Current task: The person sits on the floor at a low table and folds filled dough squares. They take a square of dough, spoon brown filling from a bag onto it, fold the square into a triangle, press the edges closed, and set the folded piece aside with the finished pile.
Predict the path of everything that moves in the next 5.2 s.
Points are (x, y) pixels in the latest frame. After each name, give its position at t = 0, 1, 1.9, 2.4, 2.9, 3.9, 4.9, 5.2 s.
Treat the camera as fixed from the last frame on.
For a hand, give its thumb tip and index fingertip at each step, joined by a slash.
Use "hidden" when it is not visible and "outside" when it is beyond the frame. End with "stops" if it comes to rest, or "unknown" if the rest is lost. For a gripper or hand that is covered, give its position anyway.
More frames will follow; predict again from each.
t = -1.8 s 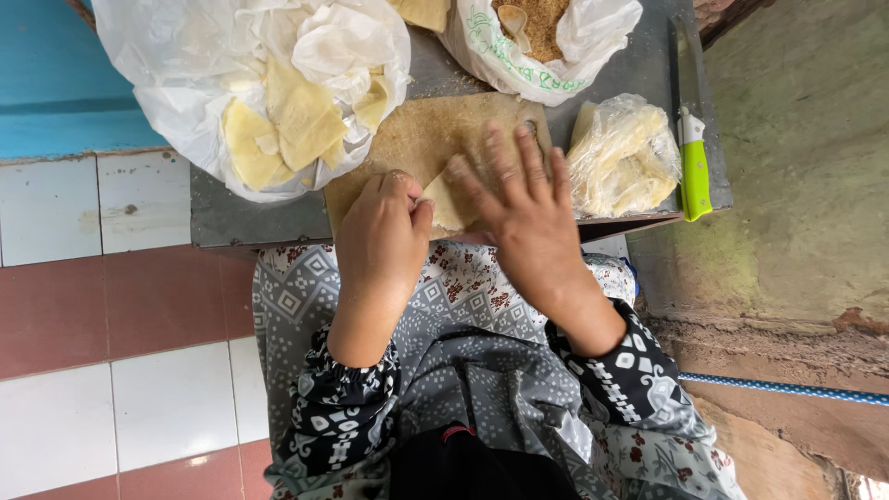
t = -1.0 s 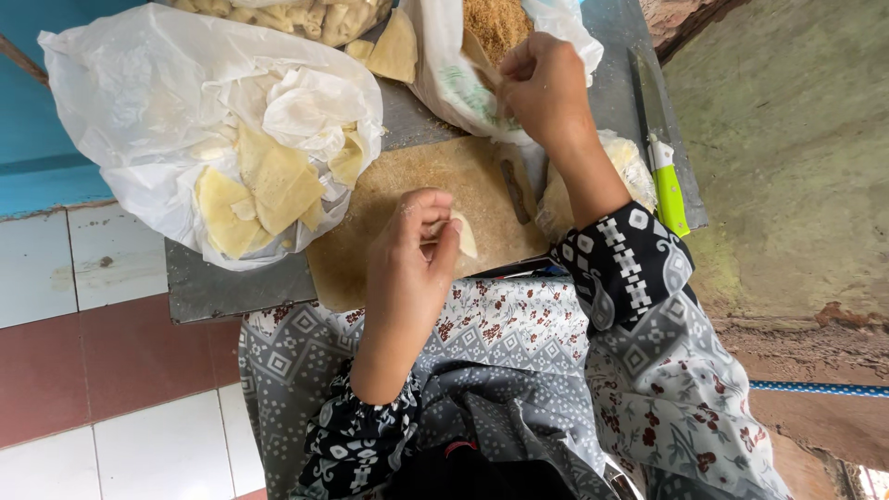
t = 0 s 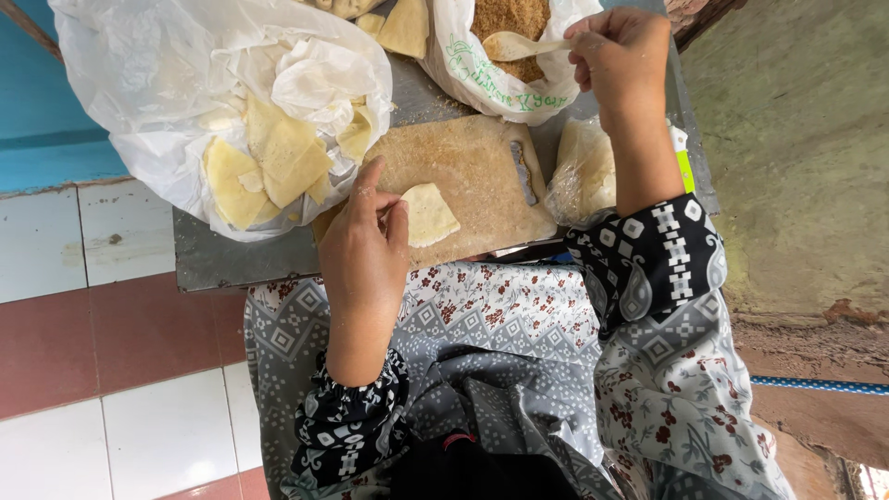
small cream plastic spoon: (525, 47) (534, 90) (451, 220) (477, 188) hidden hidden hidden hidden
pale dough wrapper: (428, 215) (419, 216) (425, 215) (429, 216) (430, 217) (428, 215) (418, 200) (417, 206)
left hand: (402, 203)/(377, 159) (382, 217)/(367, 190) (397, 222)/(380, 192) (407, 219)/(393, 187) (412, 229)/(404, 220) (422, 232)/(411, 206) (414, 211)/(406, 210) (410, 214)/(401, 210)
right hand: (580, 37)/(573, 40) (613, 76)/(605, 75) (515, 228)/(508, 221) (564, 181)/(555, 186) (571, 46)/(574, 17) (439, 218)/(446, 197) (436, 211)/(444, 209) (430, 216)/(439, 209)

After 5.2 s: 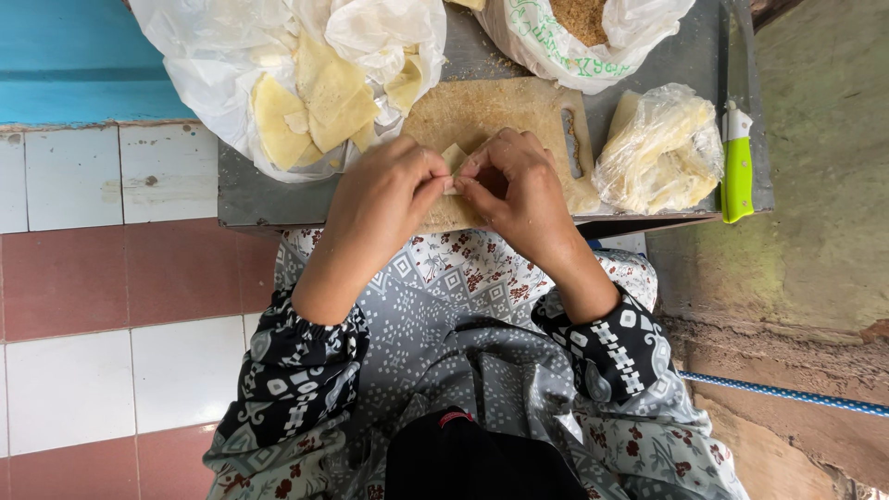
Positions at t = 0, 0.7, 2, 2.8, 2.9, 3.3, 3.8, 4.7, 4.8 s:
pale dough wrapper: (453, 172) (453, 172) (450, 129) hidden hidden hidden hidden hidden hidden
pale dough wrapper: hidden hidden hidden hidden hidden hidden (487, 134) (477, 172) (491, 167)
left hand: (445, 179)/(437, 174) (443, 176)/(437, 169) (262, 63)/(221, 29) (308, 102)/(299, 90) (286, 99)/(272, 84) (330, 112)/(307, 58) (460, 145)/(464, 132) (313, 124)/(307, 112) (311, 119)/(304, 114)
right hand: (465, 183)/(475, 177) (464, 180)/(466, 168) (475, 163)/(476, 65) unknown

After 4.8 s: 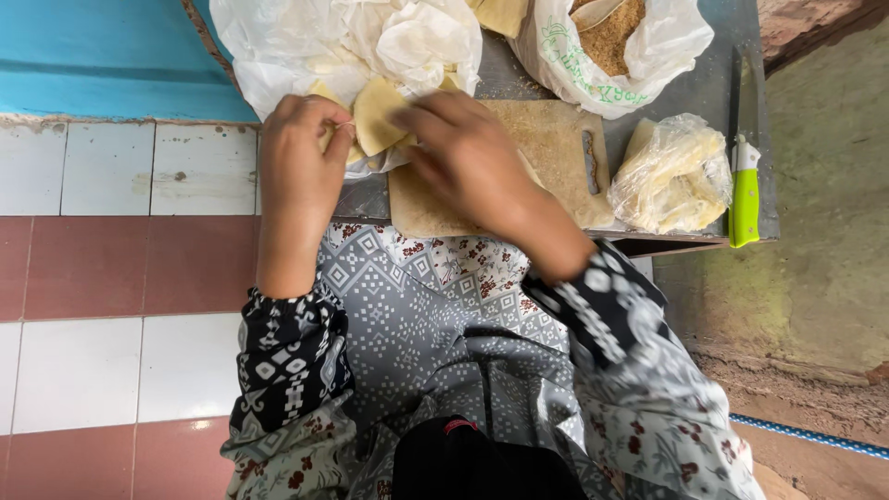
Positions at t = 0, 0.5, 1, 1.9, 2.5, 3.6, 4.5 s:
small yellowish dough scrap: hidden hidden (372, 141) (368, 131) (394, 151) (467, 136) (498, 247)
large yellow dough sheet: (379, 114) (424, 55) hidden hidden hidden hidden hidden
left hand: (346, 126)/(340, 121) (331, 117)/(329, 116) (362, 108)/(357, 129) (360, 125)/(365, 124) (379, 150)/(378, 139) (445, 155)/(444, 129) (479, 240)/(483, 230)
right hand: (419, 161)/(403, 119) (436, 45)/(444, 43) (386, 129)/(383, 101) (443, 110)/(444, 95) (401, 117)/(402, 116) (480, 119)/(474, 107) (523, 251)/(530, 234)

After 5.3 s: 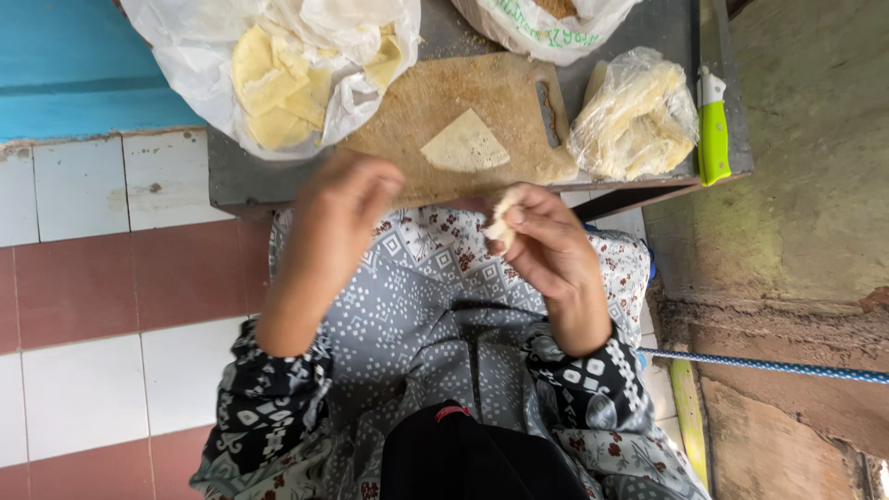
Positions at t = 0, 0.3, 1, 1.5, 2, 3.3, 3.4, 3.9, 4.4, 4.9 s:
small yellowish dough scrap: (503, 219) (498, 163) (475, 168) (459, 158) (455, 154) (460, 160) (462, 157) (465, 164) stops
left hand: (389, 177)/(388, 169) (301, 93)/(304, 28) (449, 161)/(448, 160) (436, 158)/(430, 150) (441, 190)/(437, 158) (451, 180)/(444, 140) (445, 169)/(442, 135) (441, 158)/(431, 153) (439, 172)/(423, 169) (442, 163)/(434, 161)
right hand: (510, 207)/(497, 199) (508, 172)/(498, 147) (482, 170)/(490, 143) (596, 178)/(595, 152) (631, 216)/(614, 163) (481, 199)/(468, 119) (491, 187)/(468, 114) outside unknown

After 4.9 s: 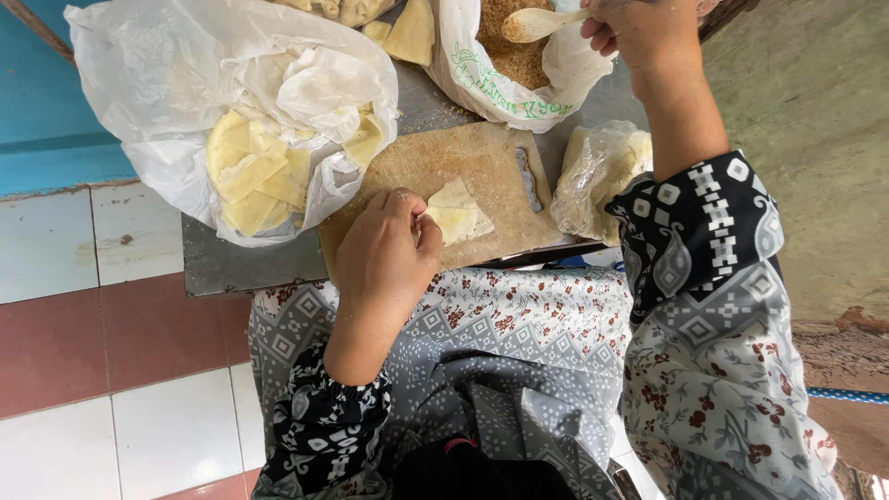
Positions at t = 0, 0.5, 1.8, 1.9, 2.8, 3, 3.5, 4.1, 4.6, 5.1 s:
small cream plastic spoon: (545, 22) (536, 39) (554, 133) (524, 172) (480, 208) (481, 209) (475, 203) (536, 51) (522, 48) (522, 48)
small yellowish dough scrap: (450, 222) (453, 220) (453, 219) (454, 219) (455, 226) (456, 227) (455, 227) (467, 215) hidden hidden
left hand: (425, 217)/(417, 215) (427, 214)/(420, 211) (428, 209)/(422, 201) (429, 210)/(422, 200) (436, 209)/(431, 193) (435, 209)/(430, 191) (437, 209)/(432, 188) (453, 209)/(445, 190) (450, 216)/(444, 211) (450, 220)/(437, 203)
right hand: outside (575, 10)/(568, 13) (618, 111)/(614, 116) (588, 152)/(581, 152) (536, 214)/(528, 208) (535, 216)/(528, 211) (535, 223)/(526, 216) (568, 42)/(570, 43) (487, 217)/(500, 213) (476, 209)/(482, 187)

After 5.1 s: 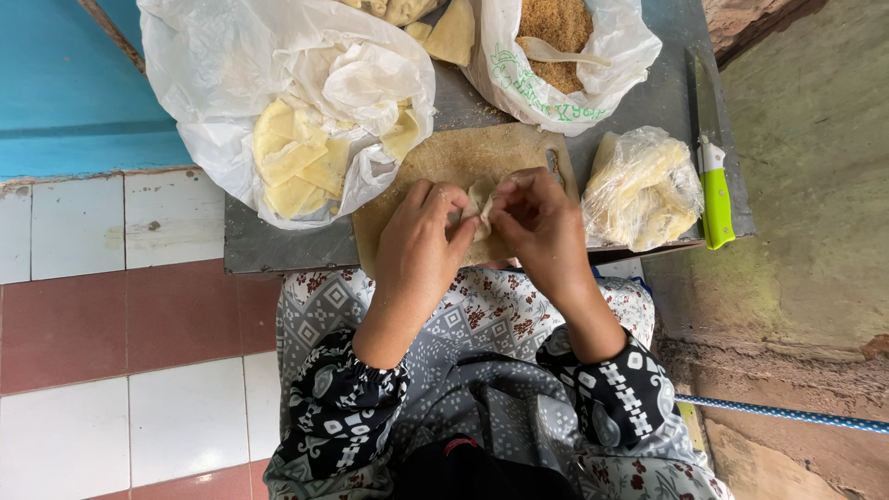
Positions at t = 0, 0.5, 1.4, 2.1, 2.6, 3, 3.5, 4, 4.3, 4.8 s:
pale dough wrapper: (479, 211) (475, 198) (473, 202) (475, 200) (481, 198) (475, 193) (472, 193) (475, 194) (480, 198) hidden
left hand: (474, 220)/(462, 203) (470, 219)/(466, 198) (438, 229)/(450, 206) (456, 243)/(464, 221) (473, 210)/(474, 194) (466, 214)/(462, 203) (465, 197)/(455, 195) (467, 203)/(463, 191) (455, 205)/(459, 199) (467, 208)/(477, 153)
right hand: (499, 211)/(507, 190) (486, 219)/(490, 201) (484, 263)/(482, 218) (486, 234)/(488, 215) (484, 225)/(491, 213) (482, 218)/(482, 206) (483, 200)/(492, 194) (479, 212)/(480, 195) (479, 214)/(482, 178) (483, 204)/(487, 168)

